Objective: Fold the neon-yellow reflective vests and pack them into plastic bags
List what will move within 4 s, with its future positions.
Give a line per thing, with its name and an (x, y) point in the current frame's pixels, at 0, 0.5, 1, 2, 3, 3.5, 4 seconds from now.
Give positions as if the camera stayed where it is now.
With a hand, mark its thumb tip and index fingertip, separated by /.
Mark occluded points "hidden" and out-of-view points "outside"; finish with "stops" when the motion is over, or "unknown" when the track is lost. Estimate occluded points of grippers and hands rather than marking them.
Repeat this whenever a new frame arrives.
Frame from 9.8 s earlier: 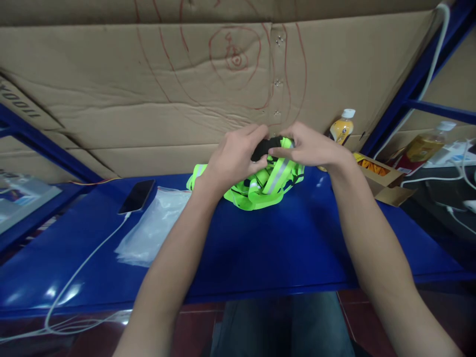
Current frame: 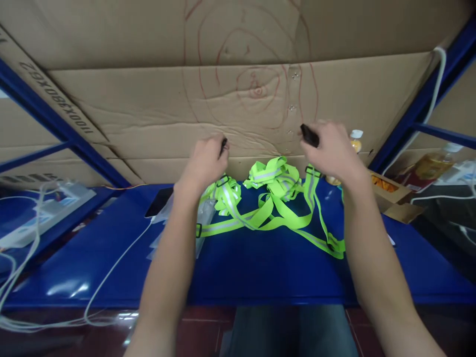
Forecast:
neon-yellow reflective strap vest: (268, 214) (267, 209) (268, 207) (270, 208) (273, 181) (265, 184) (268, 182)
left hand: (226, 149)/(230, 150) (257, 160)/(253, 153) (258, 163)/(255, 155) (272, 180)/(276, 158) (261, 134)/(250, 150) (264, 135)/(259, 151) (272, 136)/(263, 155)
right hand: (301, 142)/(298, 145) (276, 164)/(275, 160) (277, 165)/(275, 161) (279, 166)/(273, 158) (290, 140)/(279, 138) (274, 150)/(266, 134) (278, 150)/(268, 134)

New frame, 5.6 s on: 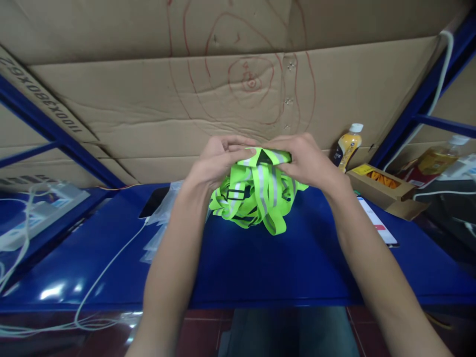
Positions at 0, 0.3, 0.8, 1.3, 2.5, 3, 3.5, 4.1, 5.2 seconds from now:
neon-yellow reflective strap vest: (260, 183) (258, 177) (262, 177) (266, 166) (265, 175) (271, 174) (267, 176) (266, 177) (262, 176)
left hand: (263, 150)/(256, 149) (263, 155)/(254, 139) (266, 148)/(257, 162) (254, 136)/(253, 140) (251, 146)/(248, 140) (276, 157)/(265, 164) (274, 161)/(264, 166) (273, 155)/(263, 162) (270, 159)/(262, 153)
right hand: (272, 161)/(258, 160) (268, 169)/(261, 155) (271, 162)/(277, 162) unknown

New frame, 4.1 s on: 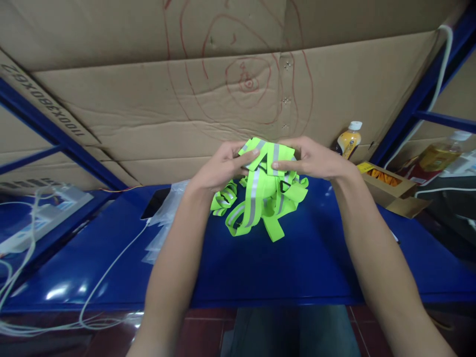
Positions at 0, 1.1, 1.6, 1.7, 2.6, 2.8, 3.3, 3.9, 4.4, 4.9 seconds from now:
neon-yellow reflective strap vest: (264, 177) (261, 176) (264, 172) (265, 172) (260, 173) (256, 170) (265, 169) (275, 159) (275, 160) (271, 162)
left hand: (270, 154)/(261, 162) (267, 159)/(261, 153) (268, 172)/(266, 143) (268, 173)/(266, 146) (262, 145)/(258, 154) (258, 159)/(254, 146) (268, 170)/(266, 147) (267, 132)/(270, 148) (260, 134)/(268, 145) (262, 140)/(265, 150)
right hand: (268, 171)/(278, 168) (269, 164)/(255, 154) (267, 164)/(263, 146) (268, 170)/(265, 150) (267, 159)/(259, 156) (262, 166)/(245, 149) (262, 178)/(263, 157) (266, 161)/(275, 148) (265, 159)/(265, 142) (270, 159)/(263, 148)

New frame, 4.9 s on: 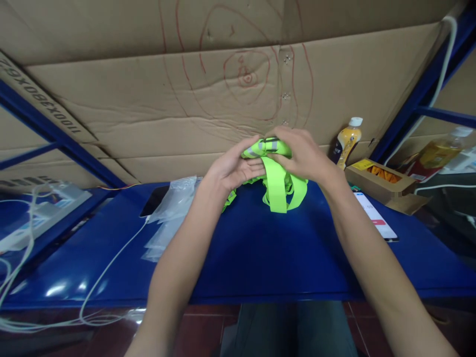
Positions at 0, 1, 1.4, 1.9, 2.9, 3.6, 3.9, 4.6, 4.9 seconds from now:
neon-yellow reflective strap vest: (271, 159) (257, 184) (270, 198) (271, 197) (270, 185) (276, 181) (285, 178) (275, 184) (274, 183)
left hand: (261, 136)/(265, 146) (267, 197)/(258, 173) (274, 212)/(271, 188) (263, 196)/(265, 201) (271, 199)/(262, 182) (274, 196)/(271, 202) (277, 207)/(268, 213) (278, 206)/(273, 206) (270, 208)/(269, 209)
right hand: (269, 156)/(262, 145) (262, 199)/(262, 167) (275, 213)/(277, 200) (283, 195)/(273, 184) (273, 207)/(269, 191) (280, 195)/(277, 175) (287, 184)/(287, 166) (276, 195)/(277, 177) (271, 196)/(275, 172)

